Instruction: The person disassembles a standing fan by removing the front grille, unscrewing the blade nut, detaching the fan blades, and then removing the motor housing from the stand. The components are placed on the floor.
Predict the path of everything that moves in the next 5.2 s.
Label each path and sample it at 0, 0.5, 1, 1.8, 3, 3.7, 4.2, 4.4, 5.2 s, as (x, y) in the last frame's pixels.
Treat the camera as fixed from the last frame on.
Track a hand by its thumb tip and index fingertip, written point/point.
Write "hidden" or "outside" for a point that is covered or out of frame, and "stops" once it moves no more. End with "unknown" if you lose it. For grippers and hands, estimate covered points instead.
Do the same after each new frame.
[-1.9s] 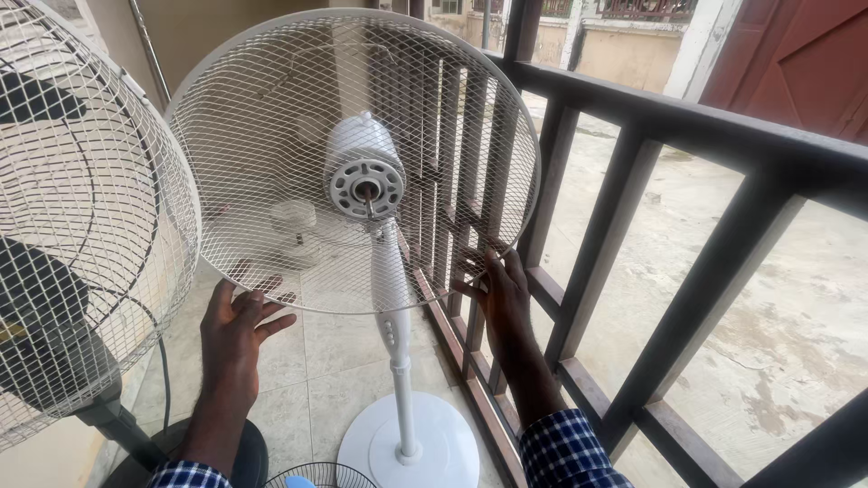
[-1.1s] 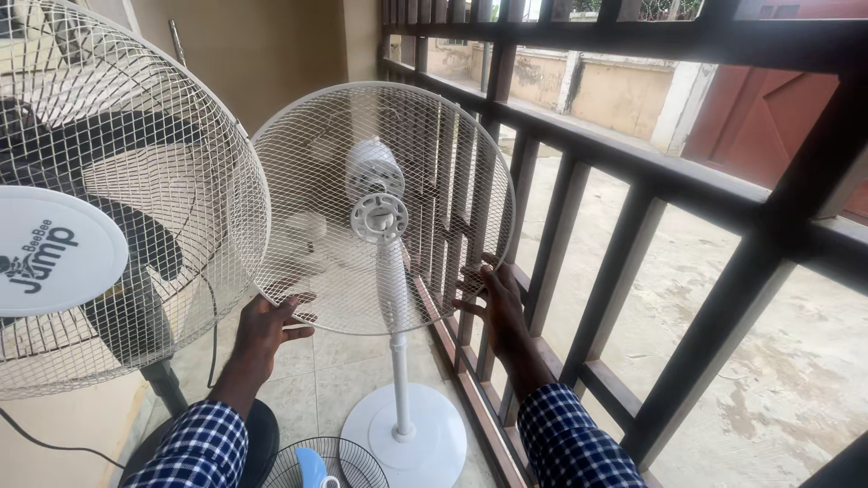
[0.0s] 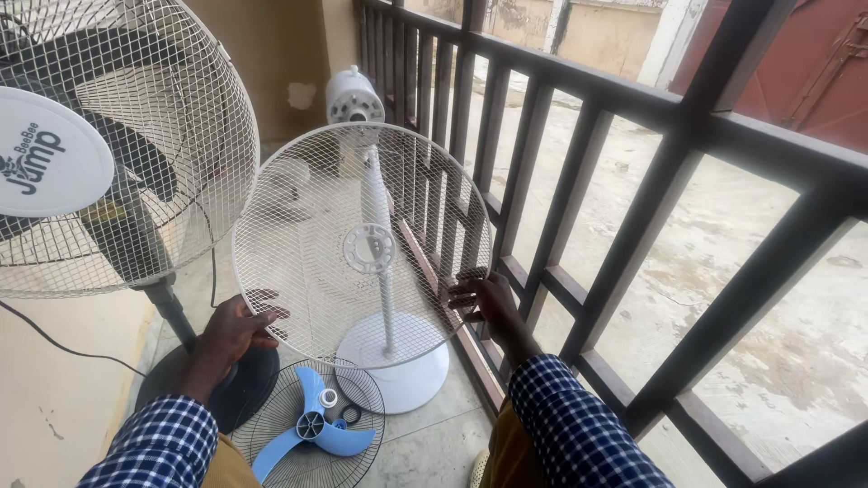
white wire fan grille: (366, 247) (351, 301) (347, 306) (348, 329) (321, 367) (318, 397) (322, 396) (320, 386) (320, 386)
left hand: (275, 310)/(274, 303) (256, 350)/(257, 336) (255, 346)/(257, 344) (260, 370)/(260, 377) (250, 408)/(246, 425) (254, 439)/(244, 459) (259, 419)/(253, 440) (271, 361)/(271, 380) (319, 193)/(325, 205)
right hand: (469, 280)/(459, 280) (451, 308)/(447, 306) (431, 298)/(433, 309) (421, 324)/(424, 332) (388, 354)/(396, 359) (379, 377)/(392, 379) (384, 365)/(408, 361) (378, 337)/(392, 340) (372, 192)/(372, 194)

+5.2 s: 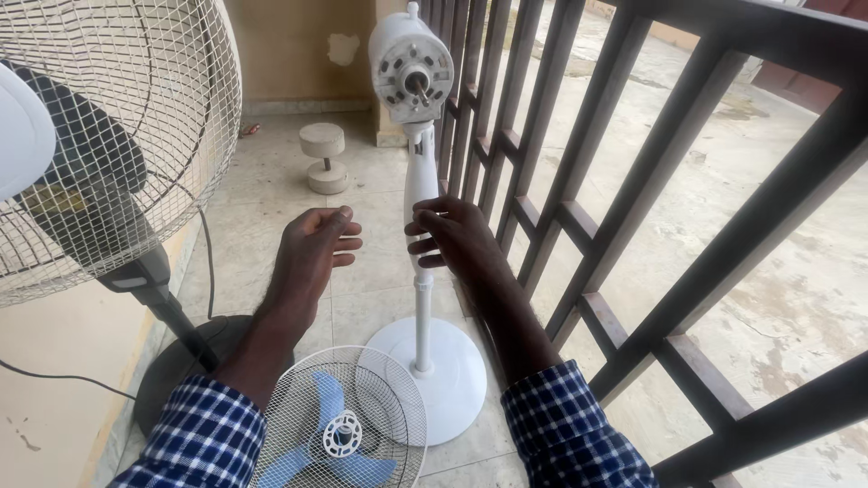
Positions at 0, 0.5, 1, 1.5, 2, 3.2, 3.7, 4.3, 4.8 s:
white fan motor housing: (411, 65) (411, 65) (411, 65) (386, 61) (388, 70) (404, 71) stops
left hand: (344, 209)/(352, 220) (323, 131)/(335, 130) (349, 108)/(347, 87) (378, 110)/(381, 88) (383, 117)/(392, 103) (414, 128)/(409, 107) (404, 130)/(408, 100) (405, 134)/(417, 97) (405, 138)/(413, 98)
right hand: (419, 213)/(417, 212) (419, 115)/(426, 112) (410, 116)/(414, 89) (395, 127)/(391, 99) (402, 128)/(395, 110) (418, 137)/(402, 97) (409, 125)/(420, 108) (414, 120)/(433, 110) (424, 117)/(421, 103)

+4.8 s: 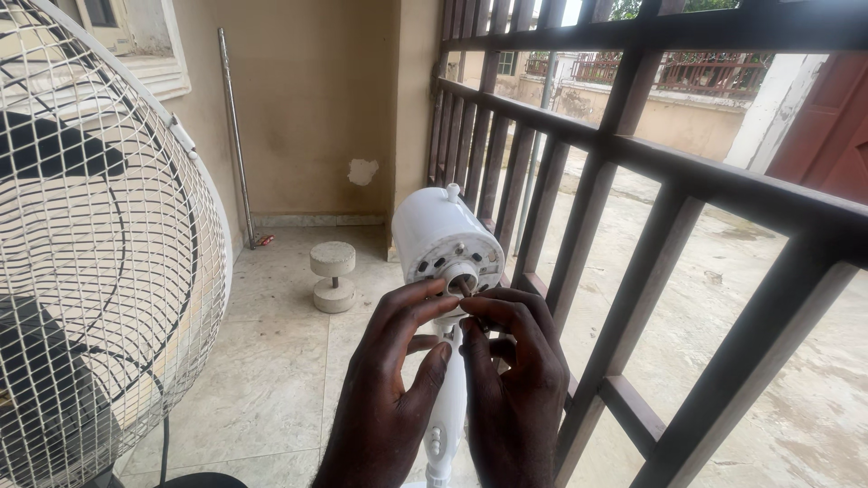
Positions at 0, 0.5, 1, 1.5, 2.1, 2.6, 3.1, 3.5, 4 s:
white fan motor housing: (446, 244) (452, 245) (454, 245) (452, 243) (450, 244) (448, 249) (437, 258) (441, 263) (460, 265)
left hand: (446, 347)/(456, 299) (453, 352)/(462, 303) (453, 357)/(464, 306) (455, 358)/(467, 299) (451, 356)/(466, 290) (444, 356)/(459, 286) (460, 344)/(452, 324) (457, 357)/(452, 333) (481, 361)/(473, 340)
right hand: (469, 324)/(466, 305) (477, 315)/(473, 351) (482, 315)/(474, 335) (475, 317)/(477, 327) (479, 312)/(461, 338) (445, 334)/(448, 352) (490, 307)/(502, 294) (481, 329)/(492, 291) (494, 329)/(511, 302)

